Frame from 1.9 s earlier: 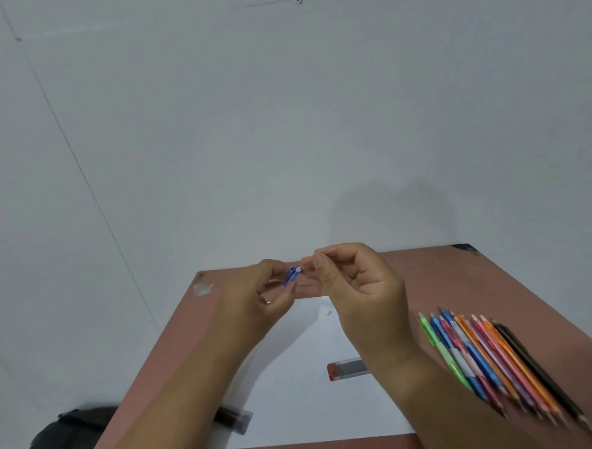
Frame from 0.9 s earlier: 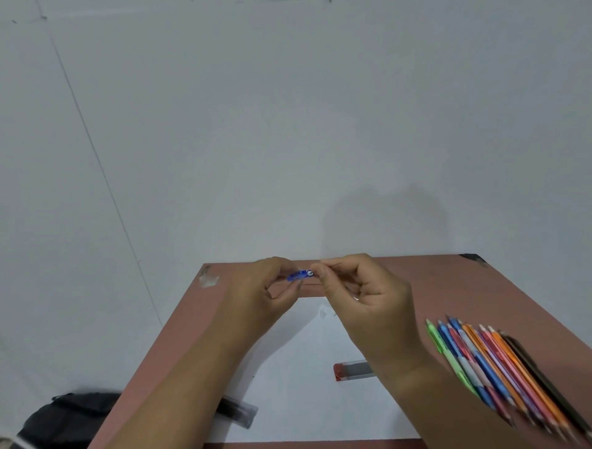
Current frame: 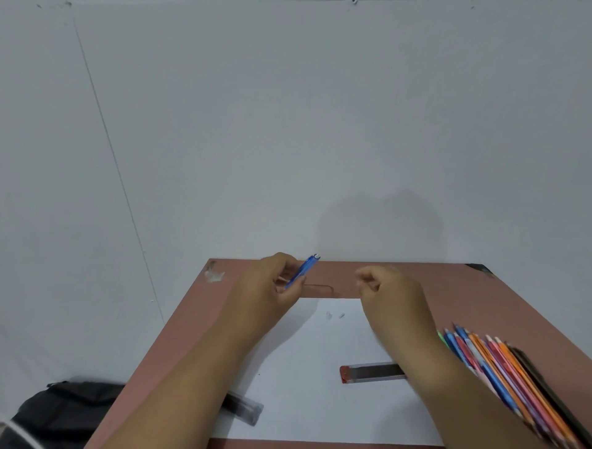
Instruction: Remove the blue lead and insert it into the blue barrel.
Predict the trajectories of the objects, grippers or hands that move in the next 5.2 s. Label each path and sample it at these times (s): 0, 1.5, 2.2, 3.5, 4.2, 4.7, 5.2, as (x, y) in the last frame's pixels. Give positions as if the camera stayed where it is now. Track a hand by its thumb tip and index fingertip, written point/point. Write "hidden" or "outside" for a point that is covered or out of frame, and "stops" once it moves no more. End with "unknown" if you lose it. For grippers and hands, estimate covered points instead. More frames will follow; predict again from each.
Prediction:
blue mechanical pencil: (298, 273) (298, 276) (289, 271) (294, 275) (331, 286) (380, 286) (381, 286)
tiny pencil eraser: (342, 316) (332, 281) hidden hidden hidden hidden hidden
small clear pencil cap: (329, 316) (329, 316) hidden (335, 271) hidden hidden hidden
left hand: (301, 279)/(306, 273) (289, 279)/(295, 275) (285, 274)/(289, 272) (291, 277)/(292, 277) (335, 294)/(329, 290) (312, 253)/(346, 298) (309, 253)/(343, 303)
right hand: (364, 278)/(353, 273) (340, 280)/(335, 287) (321, 308)/(316, 297) (343, 267)/(345, 250) (364, 256)/(337, 269) (413, 262)/(406, 271) (414, 263)/(409, 273)

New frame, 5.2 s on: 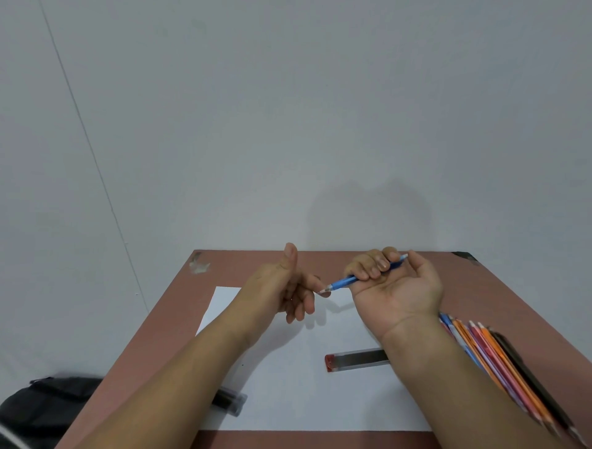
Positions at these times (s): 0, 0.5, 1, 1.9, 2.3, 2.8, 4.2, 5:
left hand: (292, 241)/(328, 291) (292, 243)/(326, 293) (292, 243)/(325, 294) (293, 245)/(324, 295) (294, 246)/(324, 296) (294, 246)/(324, 296) (295, 245)/(326, 299) (300, 286)/(322, 296)

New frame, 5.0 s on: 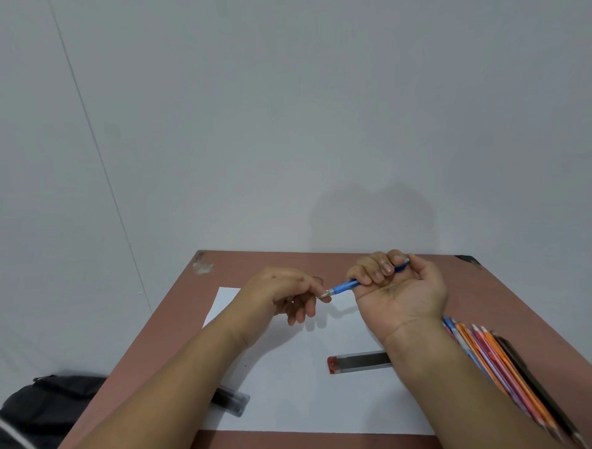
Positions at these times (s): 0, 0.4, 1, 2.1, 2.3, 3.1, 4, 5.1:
blue mechanical pencil: (367, 279) (368, 279) (367, 278) (328, 255) (358, 256) outside hidden hidden
bunch of colored mechanical pencils: (503, 374) (503, 374) (503, 374) (503, 374) (503, 374) (503, 374) (483, 363) (462, 342)
left hand: (303, 288)/(325, 298) (311, 298)/(326, 297) (318, 293)/(325, 298) (279, 262)/(282, 274) (320, 293)/(323, 301) (526, 415)/(487, 356) (410, 362)/(395, 329) (394, 362)/(380, 340)
right hand: (399, 258)/(399, 265) (399, 257)/(400, 264) (400, 256)/(398, 265) (344, 251)/(345, 245) (363, 243)/(362, 236) (554, 343)/(540, 338) (450, 356)/(469, 334) (468, 347)/(431, 305)

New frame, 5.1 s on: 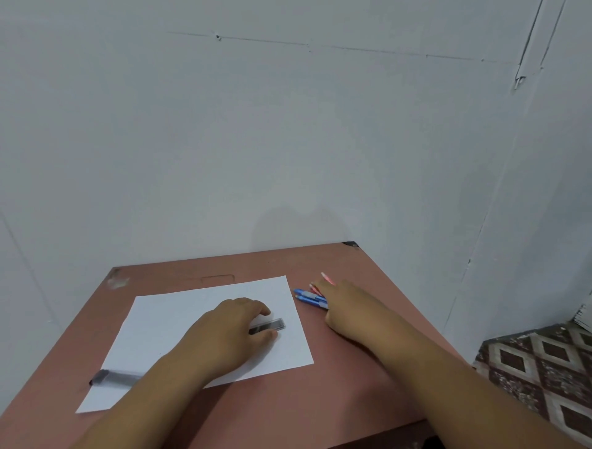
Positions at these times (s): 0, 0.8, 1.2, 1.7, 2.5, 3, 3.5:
bunch of colored mechanical pencils: (326, 301) (269, 299) (191, 307) (176, 324) (189, 324) stops
lead case with red cap: (265, 328) (265, 328) (265, 328) (265, 328) (262, 312) (248, 313) (248, 313)
lead case with black cap: (117, 380) (117, 380) (117, 380) (117, 380) (141, 336) (153, 327) (153, 327)
left hand: (276, 323)/(270, 311) (201, 327)/(196, 311) (169, 339)/(166, 324) (156, 350)/(149, 328) (160, 343)/(148, 319) (153, 347)/(147, 313) (148, 352)/(144, 317)
right hand: (334, 304)/(312, 280) (274, 298)/(255, 263) (198, 317)/(201, 300) (171, 313)/(197, 291) (264, 310)/(274, 317) (261, 323)/(264, 301) (273, 335)/(276, 308)

